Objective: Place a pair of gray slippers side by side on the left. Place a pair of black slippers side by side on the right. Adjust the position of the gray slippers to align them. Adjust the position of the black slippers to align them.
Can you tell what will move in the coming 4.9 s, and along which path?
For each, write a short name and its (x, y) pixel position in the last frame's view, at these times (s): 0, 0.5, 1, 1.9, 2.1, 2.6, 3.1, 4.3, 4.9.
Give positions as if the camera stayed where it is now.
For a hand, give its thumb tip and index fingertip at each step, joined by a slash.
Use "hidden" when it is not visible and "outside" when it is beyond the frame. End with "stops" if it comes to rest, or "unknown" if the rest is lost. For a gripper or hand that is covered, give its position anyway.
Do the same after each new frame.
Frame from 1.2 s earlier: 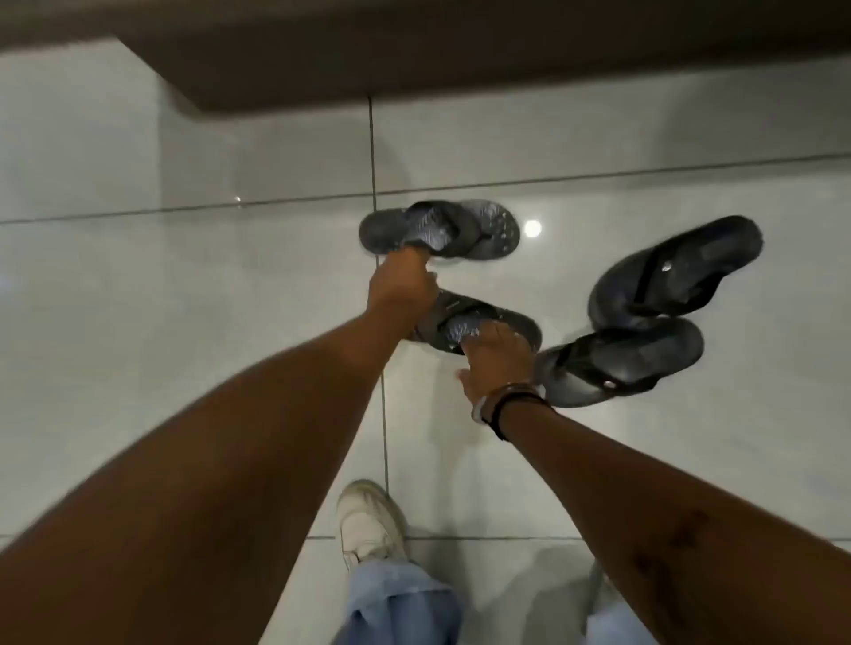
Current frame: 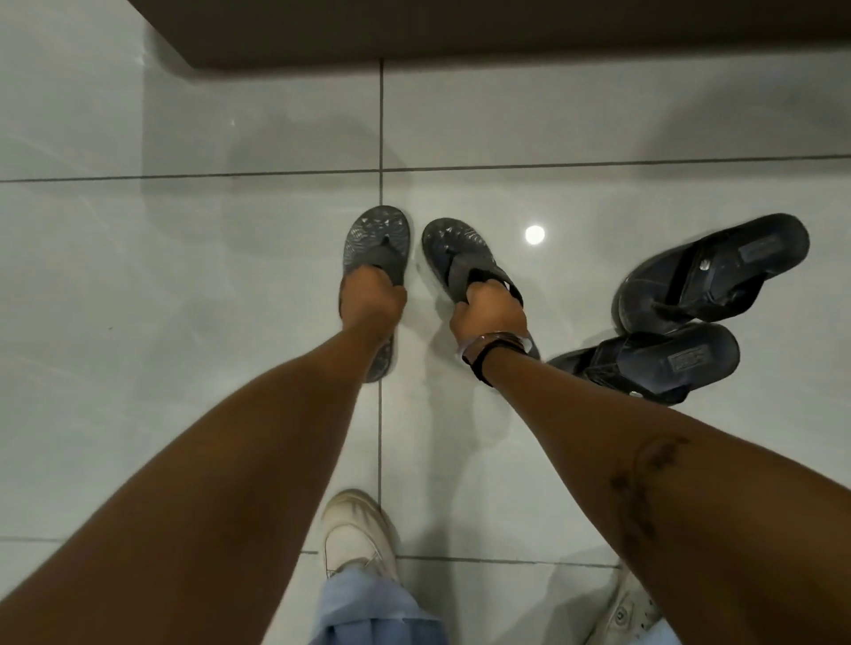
gray patterned slipper: (374, 290) (383, 296) (383, 298) (383, 298) (383, 298) (383, 298) (386, 292) (374, 242) (404, 253)
gray patterned slipper: (476, 286) (456, 294) (455, 298) (455, 298) (455, 298) (455, 298) (457, 293) (434, 248) (455, 251)
black slipper: (641, 368) (641, 368) (645, 373) (774, 327) (749, 324) (742, 307) (742, 307) (742, 307) (710, 306)
black slipper: (710, 275) (710, 275) (737, 274) outside outside (834, 327) (834, 327) (834, 327) (833, 311)
left hand: (396, 291)/(395, 297) (410, 296)/(410, 306) (603, 377)/(562, 394) (748, 315)/(739, 317) (730, 327)/(726, 327) (567, 307)/(552, 307) (427, 284)/(416, 296) (415, 233)/(387, 242) (649, 329)/(606, 265)
right hand: (467, 303)/(470, 300) (436, 306)/(431, 309) (734, 329)/(730, 290) (832, 301)/(830, 309) (817, 324)/(816, 336) (665, 309)/(686, 288) (508, 333)/(537, 279) (628, 307)/(645, 295) (773, 303)/(800, 304)

